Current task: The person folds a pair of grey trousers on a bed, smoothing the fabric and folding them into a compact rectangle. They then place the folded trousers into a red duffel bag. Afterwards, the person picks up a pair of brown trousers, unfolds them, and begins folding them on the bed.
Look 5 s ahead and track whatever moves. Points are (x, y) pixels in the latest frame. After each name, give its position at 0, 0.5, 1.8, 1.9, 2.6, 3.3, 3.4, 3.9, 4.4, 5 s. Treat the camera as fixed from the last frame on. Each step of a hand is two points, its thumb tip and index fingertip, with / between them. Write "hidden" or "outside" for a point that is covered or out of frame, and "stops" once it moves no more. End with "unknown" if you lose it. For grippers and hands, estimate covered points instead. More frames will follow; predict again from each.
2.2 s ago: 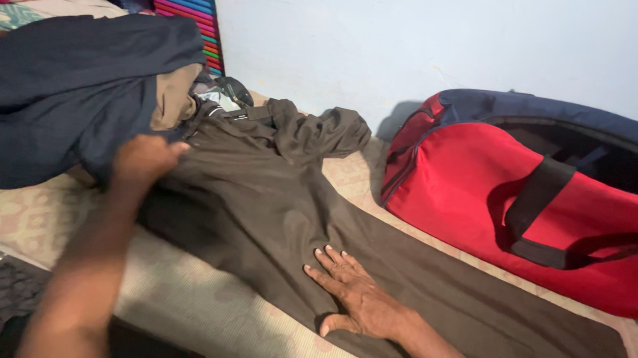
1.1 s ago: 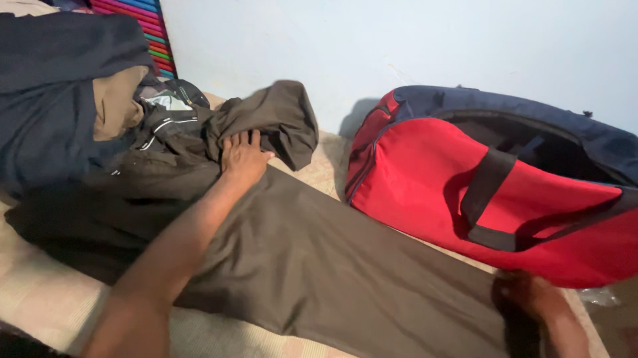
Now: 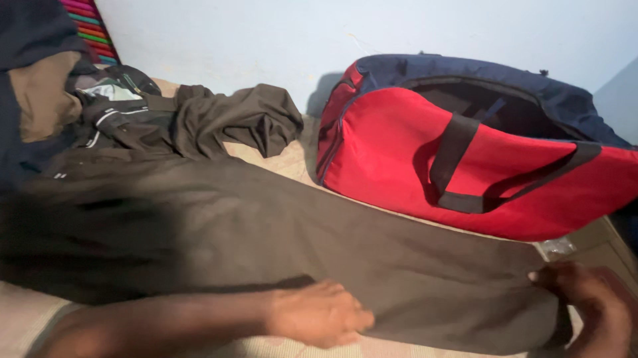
dark grey trousers: (254, 234) (259, 234) (255, 222) (258, 222) (246, 249) (242, 253) (239, 255) (238, 223) (225, 226) (234, 206)
left hand: (352, 342)/(354, 328) (353, 345)/(358, 331) (235, 144)/(238, 141) (247, 157)/(253, 153) (278, 208)/(279, 188) (278, 212)/(276, 188) (277, 212)/(275, 188) (294, 233)/(300, 202) (301, 241)/(301, 204) (83, 134)/(64, 125)
right hand: (536, 276)/(559, 264) (531, 291)/(547, 262) (234, 329)/(223, 266) (232, 329)/(221, 267) (354, 256)/(378, 215) (517, 280)/(548, 285) (520, 284)/(554, 298) (534, 288)/(554, 290) unknown

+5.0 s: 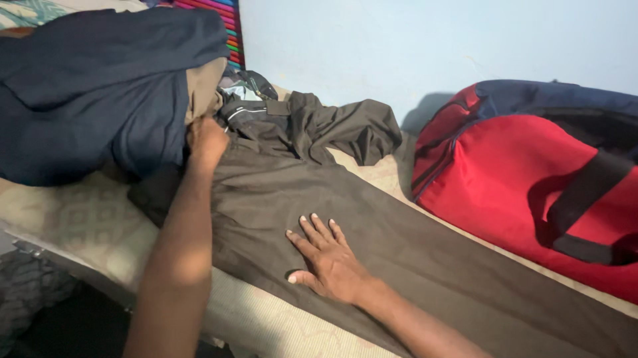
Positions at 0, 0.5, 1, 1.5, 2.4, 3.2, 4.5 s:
dark grey trousers: (329, 214) (337, 211) (341, 211) (341, 217) (345, 219) (338, 225) (338, 244)
left hand: (225, 129)/(214, 121) (244, 123)/(234, 113) (251, 135)/(240, 115) (210, 166)/(189, 165) (173, 154)/(155, 166) (337, 158)/(341, 154) (311, 166)/(304, 146)
right hand: (291, 281)/(293, 232) (290, 283)/(296, 231) (289, 294)/(292, 232) (288, 297)/(298, 227) (285, 310)/(287, 239) (287, 317)/(275, 251) (462, 285)/(474, 262)

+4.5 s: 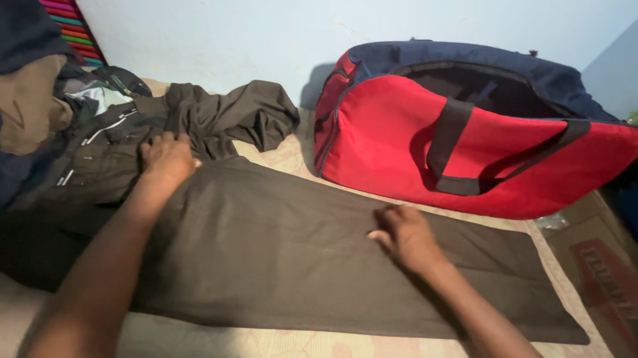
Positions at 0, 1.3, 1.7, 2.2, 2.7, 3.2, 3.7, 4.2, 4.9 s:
dark grey trousers: (249, 234) (231, 251) (246, 236) (250, 227) (244, 198) (235, 211) (224, 188) (254, 184) (243, 119)
left hand: (201, 159)/(187, 139) (329, 227)/(316, 214) (238, 166)/(237, 160) (269, 192)/(271, 180) (304, 238)/(305, 212) (307, 231)/(306, 223) (291, 187)/(300, 179) (235, 137)/(236, 135) (156, 108)/(160, 100)
right hand: (368, 237)/(375, 213) (480, 242)/(494, 227) (506, 248)/(514, 238) (482, 260)/(485, 245) (522, 235)/(516, 226) (523, 229)/(516, 221) (535, 214)/(535, 211) (527, 201)/(537, 203) (541, 211)/(541, 221)

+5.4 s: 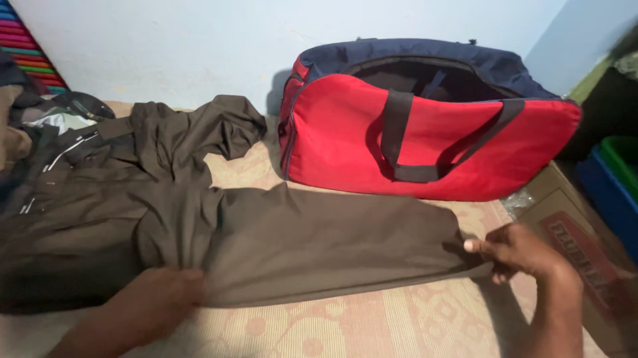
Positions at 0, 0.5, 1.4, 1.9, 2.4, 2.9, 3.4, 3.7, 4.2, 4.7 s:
dark grey trousers: (209, 234) (211, 252) (228, 242) (219, 230) (222, 231) (226, 234) (230, 231) (228, 226) (230, 234) (235, 232)
left hand: (194, 311)/(204, 301) (254, 194)/(251, 182) (253, 191)/(258, 180) (310, 261)/(315, 222) (310, 260)/(305, 215) (353, 289)/(359, 243) (386, 244)/(379, 209) (317, 220)/(301, 189) (386, 290)/(402, 252) (409, 342)/(433, 310)
right hand: (469, 245)/(487, 258) (446, 219)/(450, 208) (475, 224)/(472, 230) (475, 230)/(473, 238) (470, 234)/(469, 232) (474, 239)/(475, 222) (471, 240)/(477, 221) (469, 237)/(474, 222) (466, 238)/(469, 216) (461, 232)/(459, 209)

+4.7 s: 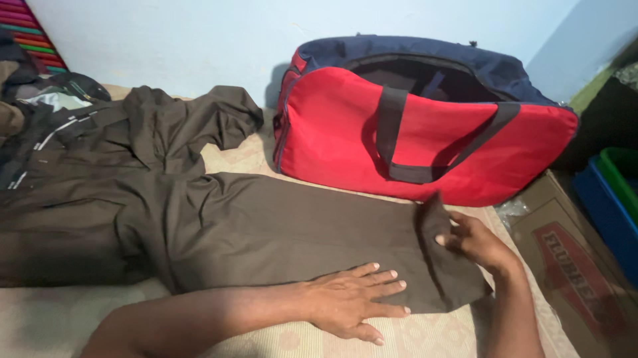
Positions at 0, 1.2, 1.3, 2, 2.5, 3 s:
dark grey trousers: (214, 224) (222, 224) (222, 225) (229, 236) (218, 221) (193, 218)
left hand: (378, 344)/(405, 313) (395, 316)/(402, 289) (402, 320)/(408, 292) (269, 203)/(266, 186) (206, 134)/(211, 108) (26, 161)/(22, 155)
right hand: (441, 238)/(442, 215) (464, 237)/(456, 225) (470, 239)/(463, 228) (319, 214)/(314, 198) (313, 216)/(311, 200) (308, 215)/(307, 199)

